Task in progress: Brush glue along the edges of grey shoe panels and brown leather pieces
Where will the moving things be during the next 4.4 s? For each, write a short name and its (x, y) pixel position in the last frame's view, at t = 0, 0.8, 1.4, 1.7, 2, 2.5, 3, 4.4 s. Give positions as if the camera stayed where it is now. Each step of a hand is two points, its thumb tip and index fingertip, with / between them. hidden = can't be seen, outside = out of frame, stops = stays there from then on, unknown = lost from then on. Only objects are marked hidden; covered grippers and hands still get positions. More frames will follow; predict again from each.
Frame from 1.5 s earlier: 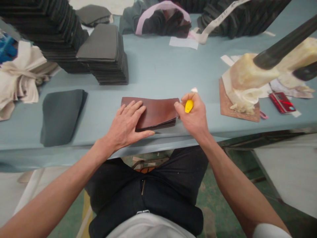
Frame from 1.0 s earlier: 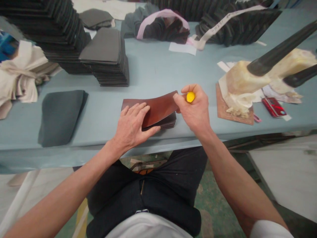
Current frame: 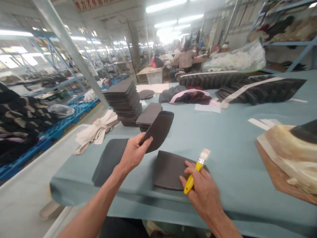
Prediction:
yellow-handled glue brush: (197, 171) (198, 170) (198, 170) (198, 170) (198, 169) (197, 169) (200, 170) (204, 171)
brown leather piece with grey backing: (158, 132) (147, 108) (148, 113) (149, 113) (151, 114) stops
left hand: (152, 138)/(152, 142) (149, 103)/(144, 101) (149, 105)/(148, 108) (148, 106)/(146, 107) (147, 111)/(145, 108) (138, 165)/(139, 162) (102, 193)/(102, 182) (102, 186)/(105, 182)
right hand: (184, 174)/(185, 173) (184, 174)/(186, 175) (185, 173)/(186, 175) (185, 173)/(186, 175) (184, 173)/(186, 175) (183, 177)/(187, 175) (184, 176)/(188, 172) (188, 179)/(193, 172)

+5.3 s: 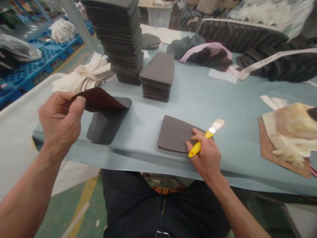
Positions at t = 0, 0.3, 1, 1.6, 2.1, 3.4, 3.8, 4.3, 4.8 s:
yellow-handled glue brush: (207, 138) (207, 138) (211, 137) (215, 137) (251, 151) (271, 162) (276, 176) (276, 179) (280, 182)
dark grey piece with reddish-brown underside: (102, 100) (113, 105) (133, 127) (137, 134) (137, 130) (140, 134) stops
left hand: (84, 101)/(79, 101) (105, 100)/(98, 101) (134, 138)/(134, 139) (143, 158)/(145, 157) (151, 148)/(155, 144) (192, 147)/(190, 141) (218, 166)/(223, 171) (210, 166)/(216, 168) (205, 162)/(210, 169)
right hand: (189, 142)/(191, 139) (189, 141)/(192, 139) (193, 142)/(195, 140) (193, 142)/(197, 139) (282, 153)/(237, 141) (288, 158)/(263, 161) outside/(270, 173) (313, 174)/(262, 174) (306, 175)/(259, 175)

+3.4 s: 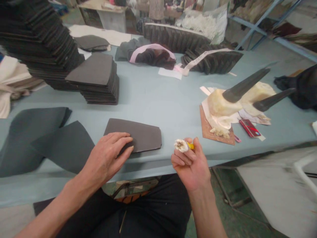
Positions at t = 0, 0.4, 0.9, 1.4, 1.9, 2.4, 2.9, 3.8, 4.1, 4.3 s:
yellow-handled glue brush: (189, 145) (184, 158) (178, 162) (179, 165) (175, 191) (181, 177) (181, 181) (188, 192) (181, 196) (179, 199)
left hand: (132, 149)/(133, 143) (138, 164)/(140, 169) (134, 166)/(135, 168) (130, 164)/(133, 170) (111, 164)/(115, 169) (122, 177)/(126, 183) (132, 176)/(132, 179) (111, 168)/(115, 173) (125, 182)/(126, 182) (127, 182)/(127, 182)
right hand: (194, 139)/(187, 146) (201, 147)/(184, 156) (190, 151)/(174, 160) (186, 154)/(173, 162) (187, 179)/(175, 189) (191, 162)/(181, 173) (187, 168)/(175, 179) (192, 180)/(179, 190) (184, 187)/(170, 194) (182, 188)/(167, 196)

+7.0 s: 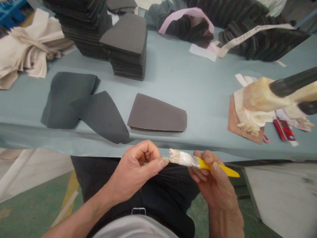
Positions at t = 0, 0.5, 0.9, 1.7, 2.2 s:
yellow-handled glue brush: (204, 164) (197, 160) (197, 161) (209, 179) (223, 188)
left hand: (170, 160)/(155, 166) (165, 163)/(162, 167) (160, 160)/(161, 165) (150, 157)/(155, 163) (132, 154)/(133, 159)
right hand: (211, 161)/(204, 166) (210, 158)/(198, 158) (205, 161)/(194, 158) (195, 172)/(187, 168) (226, 183)/(213, 178)

